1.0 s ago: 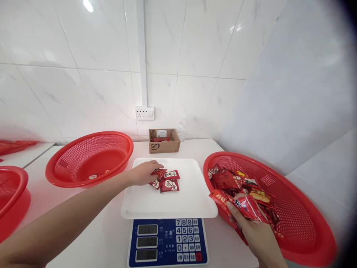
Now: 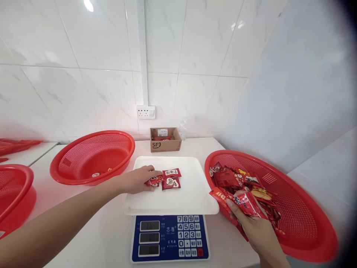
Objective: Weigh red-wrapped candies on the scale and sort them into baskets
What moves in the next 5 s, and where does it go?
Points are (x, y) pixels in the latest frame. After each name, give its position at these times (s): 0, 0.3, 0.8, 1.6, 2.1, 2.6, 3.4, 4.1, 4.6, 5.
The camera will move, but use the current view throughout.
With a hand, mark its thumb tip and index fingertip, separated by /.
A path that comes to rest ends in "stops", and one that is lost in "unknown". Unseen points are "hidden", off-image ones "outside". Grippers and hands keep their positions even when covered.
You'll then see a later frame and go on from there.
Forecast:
red candy packets with black and white print: (155, 180) (156, 169) (110, 152) (114, 164) stops
dark red candy with round white label: (171, 182) (171, 182) (171, 182) (170, 187) (136, 178) (103, 170) stops
red candy with rectangular white label: (172, 172) (172, 172) (172, 172) (172, 172) (172, 172) (173, 169) (102, 163) stops
orange-red candy with gold lettering: (219, 195) (219, 196) (219, 196) (219, 196) (218, 197) (218, 196) (182, 194) (157, 175) stops
red candy packet with large black character: (248, 203) (248, 204) (247, 204) (247, 204) (247, 205) (246, 205) (205, 199) (172, 183) (165, 186) (165, 186)
left hand: (156, 189)/(164, 174) (150, 171)/(160, 164) (111, 152)/(114, 144) (171, 191)/(169, 183) (131, 153)/(129, 150) (166, 172)/(172, 169) (170, 198)/(173, 179) (150, 185)/(155, 176) (147, 193)/(152, 185) (134, 189)/(137, 183)
right hand: (228, 198)/(232, 202) (228, 199)/(230, 198) (228, 199)/(232, 198) (228, 200)/(232, 197) (228, 200)/(231, 196) (229, 199)/(232, 194) (197, 196)/(203, 199) (174, 191)/(173, 177) (168, 174)/(166, 175) (203, 168)/(202, 168)

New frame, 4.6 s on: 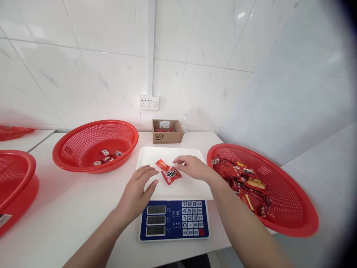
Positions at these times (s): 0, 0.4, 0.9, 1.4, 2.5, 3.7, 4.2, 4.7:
cream candy packet with red characters: hidden hidden hidden (232, 172) (167, 155) (167, 155) (169, 156) (171, 150)
left hand: (156, 180)/(159, 173) (143, 176)/(144, 171) unknown
right hand: (174, 164)/(171, 165) (208, 159)/(205, 158) (229, 195)/(227, 189) (233, 179)/(235, 169) (171, 176)/(169, 161) (171, 156)/(164, 151) (175, 158)/(165, 155) (172, 150)/(168, 147)

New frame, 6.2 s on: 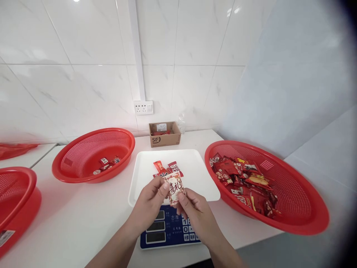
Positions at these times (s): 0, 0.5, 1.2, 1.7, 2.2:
cream candy packet with red characters: (175, 188) (175, 189) (174, 161) (167, 162) (166, 158)
left hand: (170, 183)/(169, 195) (174, 191)/(166, 206) (159, 193)/(158, 204) (140, 198)/(139, 208) (144, 201)/(142, 212)
right hand: (178, 190)/(175, 206) (184, 180)/(184, 194) (177, 156)/(178, 163) (169, 165)/(166, 161) (156, 180)/(153, 168)

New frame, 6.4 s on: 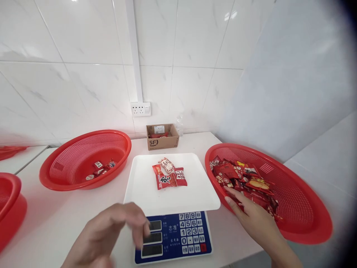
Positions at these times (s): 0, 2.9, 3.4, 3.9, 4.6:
red perforated plastic basket: (86, 159) hidden (95, 161) (101, 154) (100, 154)

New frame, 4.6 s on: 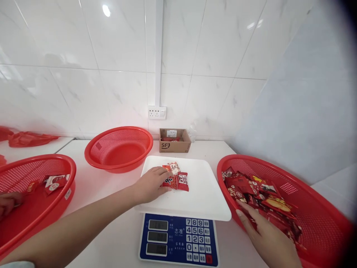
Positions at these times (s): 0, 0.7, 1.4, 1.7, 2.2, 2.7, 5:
red candy packet with large black character: (169, 181) (109, 153) stops
cream candy packet with red characters: (174, 167) (174, 167) (174, 167) (174, 167) (179, 172) hidden (135, 151)
left hand: (170, 188)/(174, 176) (162, 163)/(162, 154) (174, 177)/(173, 169) (151, 147)/(149, 149) (172, 174)/(183, 168) (147, 147)/(148, 144) unknown
right hand: (239, 209)/(236, 203) (240, 209)/(237, 202) (239, 210)/(235, 203) (239, 210)/(236, 203) (239, 210)/(235, 204) (240, 213)/(235, 202) (237, 213)/(229, 192)

